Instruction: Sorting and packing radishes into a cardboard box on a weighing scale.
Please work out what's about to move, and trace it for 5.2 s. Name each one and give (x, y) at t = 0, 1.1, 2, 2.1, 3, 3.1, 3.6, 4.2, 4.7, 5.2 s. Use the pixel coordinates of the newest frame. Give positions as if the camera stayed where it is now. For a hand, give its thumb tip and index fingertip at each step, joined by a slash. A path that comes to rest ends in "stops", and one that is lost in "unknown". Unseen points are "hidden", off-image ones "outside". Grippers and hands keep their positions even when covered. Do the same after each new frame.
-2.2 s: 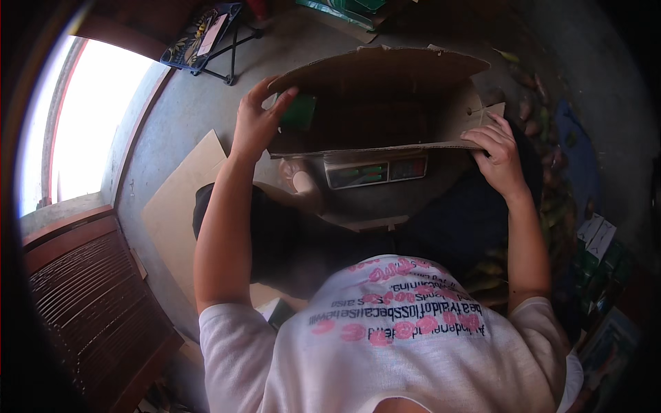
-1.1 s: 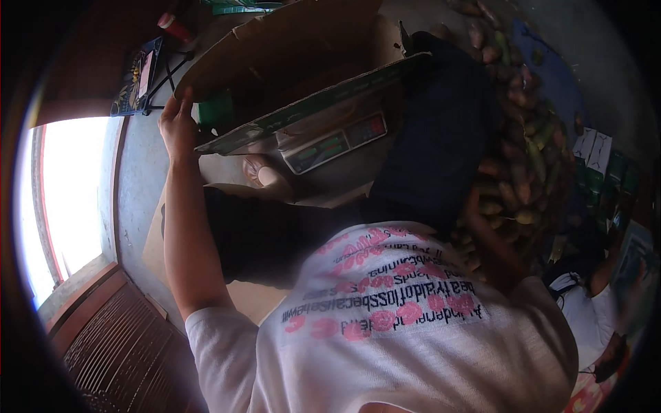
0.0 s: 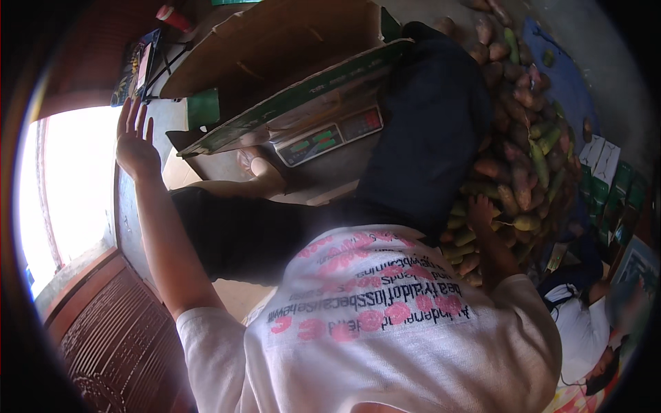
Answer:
green printed cardboard box: (289, 83) (294, 78) (300, 80) (304, 75) (286, 70) stops
green radish: (478, 189) (330, 32) hidden hidden hidden hidden hidden hidden hidden hidden
left hand: (125, 125)/(129, 100) (200, 71)/(201, 59) (187, 82)/(193, 81) (189, 75)/(194, 75) (134, 115)/(129, 103) (138, 136)/(134, 126) (161, 162)/(161, 156) (160, 160)/(160, 153) (145, 131)/(140, 119) (189, 69)/(187, 47)
right hand: (473, 217)/(473, 196) (360, 38)/outside (289, 114)/(281, 104) (285, 110)/(279, 100) (476, 170)/(482, 149) (467, 182)/(475, 162) (463, 195)/(464, 174) (461, 187)/(465, 176) (516, 157)/(533, 149) unknown

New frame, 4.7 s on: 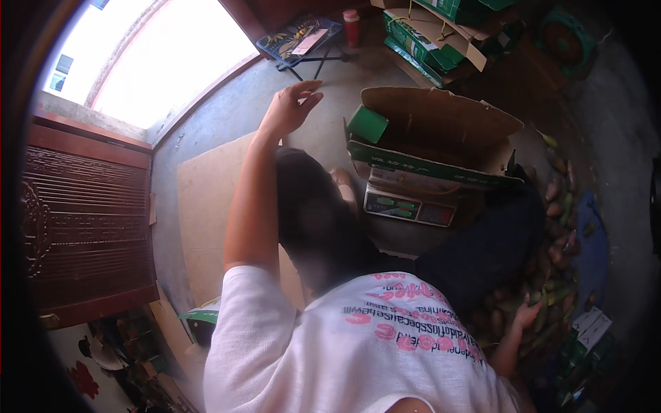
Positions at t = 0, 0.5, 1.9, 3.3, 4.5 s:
yellow-green tapered radish: (535, 292) (632, 183) hidden hidden hidden
left hand: (322, 97)/(321, 84) (396, 94)/(400, 77) (390, 96)/(390, 94) (296, 125)/(296, 122) (294, 124)/(294, 122)

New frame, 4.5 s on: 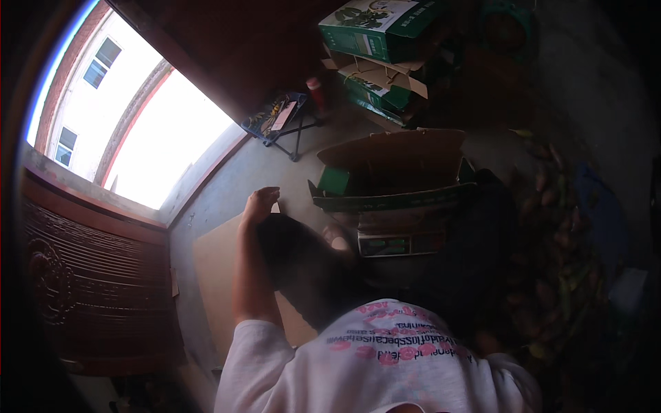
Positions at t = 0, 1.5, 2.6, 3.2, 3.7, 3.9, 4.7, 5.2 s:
green printed cardboard box: (395, 178) (395, 178) (395, 178) (395, 193) (392, 187) (393, 180) stops
left hand: (276, 191)/(278, 189) (278, 185)/(279, 181) (347, 143)/(351, 134) (343, 149)/(345, 147) (341, 147)/(346, 145) (340, 139)/(344, 136) (280, 172)/(284, 166) (277, 190)/(280, 184)
right hand: (454, 220)/(455, 204) (511, 328)/(529, 318) (405, 180)/(389, 151) (414, 197)/(413, 183) (406, 191)/(409, 183) (436, 126)/(433, 111) (458, 337)/(459, 333) (493, 361)/(502, 341)

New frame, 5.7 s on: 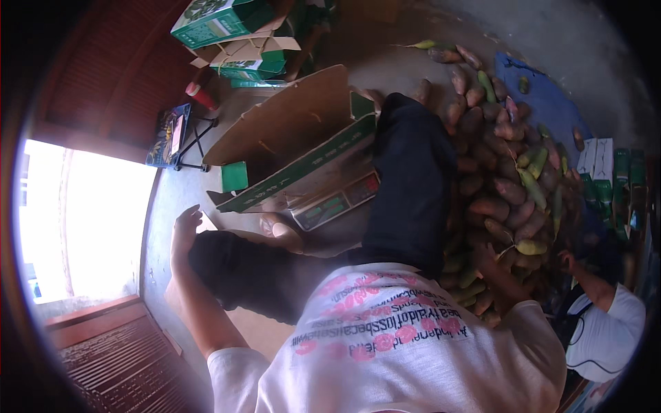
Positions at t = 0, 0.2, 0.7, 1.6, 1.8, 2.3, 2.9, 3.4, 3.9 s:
green printed cardboard box: (294, 145) (294, 145) (294, 145) (303, 153) (306, 152) stops
dark green radish: hidden hidden (519, 175) (315, 165) (323, 164) hidden hidden hidden hidden
left hand: (195, 214)/(197, 205) (201, 209)/(202, 200) (207, 139)/(204, 122) (238, 135)/(239, 131) (238, 133)/(241, 129) (220, 128)/(222, 118) (199, 174)/(205, 162) (194, 212)/(196, 202) (207, 214)/(204, 201)
right hand: (481, 273)/(476, 258) (476, 270)/(473, 258) (531, 190)/(534, 161) (331, 162)/(319, 147) (340, 154)/(328, 148) (429, 70)/(421, 54) (448, 292)/(449, 283) (507, 248)/(506, 248) (532, 246)/(529, 245)

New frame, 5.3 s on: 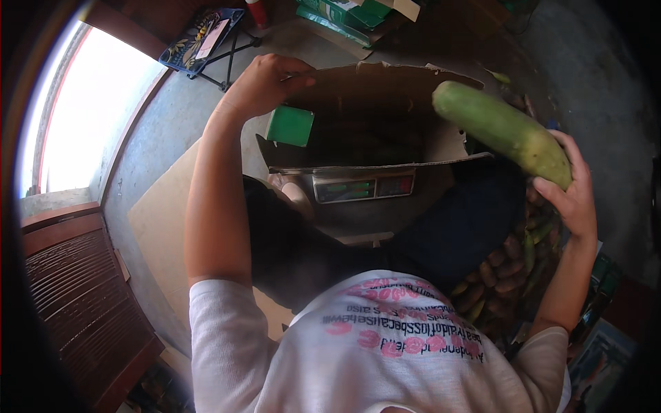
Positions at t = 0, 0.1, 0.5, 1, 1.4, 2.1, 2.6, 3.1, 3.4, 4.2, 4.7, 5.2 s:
green printed cardboard box: (372, 119) (367, 121) (366, 129) (373, 131) (375, 129) (375, 129) (375, 129) (375, 129) (375, 129) (369, 131) (377, 142) (371, 133)
long pale green radish: (504, 132) (440, 127) (364, 125) (372, 139) hidden hidden hidden hidden hidden hidden hidden hidden
thick green radish: hidden hidden hidden hidden hidden hidden hidden hidden hidden (380, 126) (366, 134) (351, 143)
left hand: (310, 82)/(310, 73) (307, 88)/(306, 79) (305, 91)/(297, 87) (298, 94)/(292, 91) (251, 64)/(257, 39) (205, 142)/(210, 131) (212, 149)/(217, 137) (225, 132)/(228, 121) (239, 75)/(242, 62) (312, 86)/(307, 75) (312, 92)/(308, 86) (293, 77)/(294, 68)
right hand: (538, 178)/(546, 130) (473, 159)/(476, 118) (369, 133)/(378, 110) (546, 113)/(536, 83) (455, 258)/(451, 255) (439, 289)/(444, 279) (443, 295)/(447, 278) (440, 302)/(458, 285) (464, 292)/(478, 271) (418, 139)/(402, 108) (368, 157)/(356, 135) (552, 157)/(560, 137)

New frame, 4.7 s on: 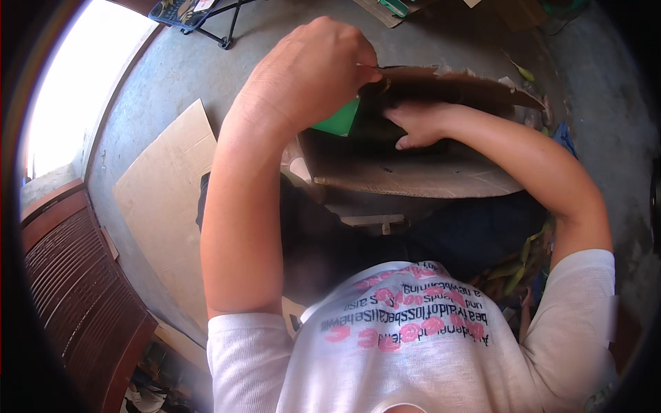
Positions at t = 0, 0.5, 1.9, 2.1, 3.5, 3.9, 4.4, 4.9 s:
green printed cardboard box: (418, 134) (413, 123) stops
thick green radish: (426, 135) (408, 144) hidden hidden hidden hidden hidden hidden
green radish with yellowish tip: hidden hidden hidden hidden (418, 127) (425, 138) (459, 158) hidden
left hand: (372, 72)/(364, 61) (351, 47)/(346, 32) (224, 112)/(228, 97) (226, 115)/(229, 99) (389, 69)/(375, 58) (382, 69)/(370, 58) (376, 66)/(374, 43) (240, 7)/(249, 16)
right hand: (402, 146)/(388, 117) (584, 193)/(594, 174) (436, 275)/(440, 274) (439, 277)/(444, 276) (455, 141)/(440, 106) (459, 145)/(430, 117) (592, 225)/(601, 195) (458, 261)/(455, 258)

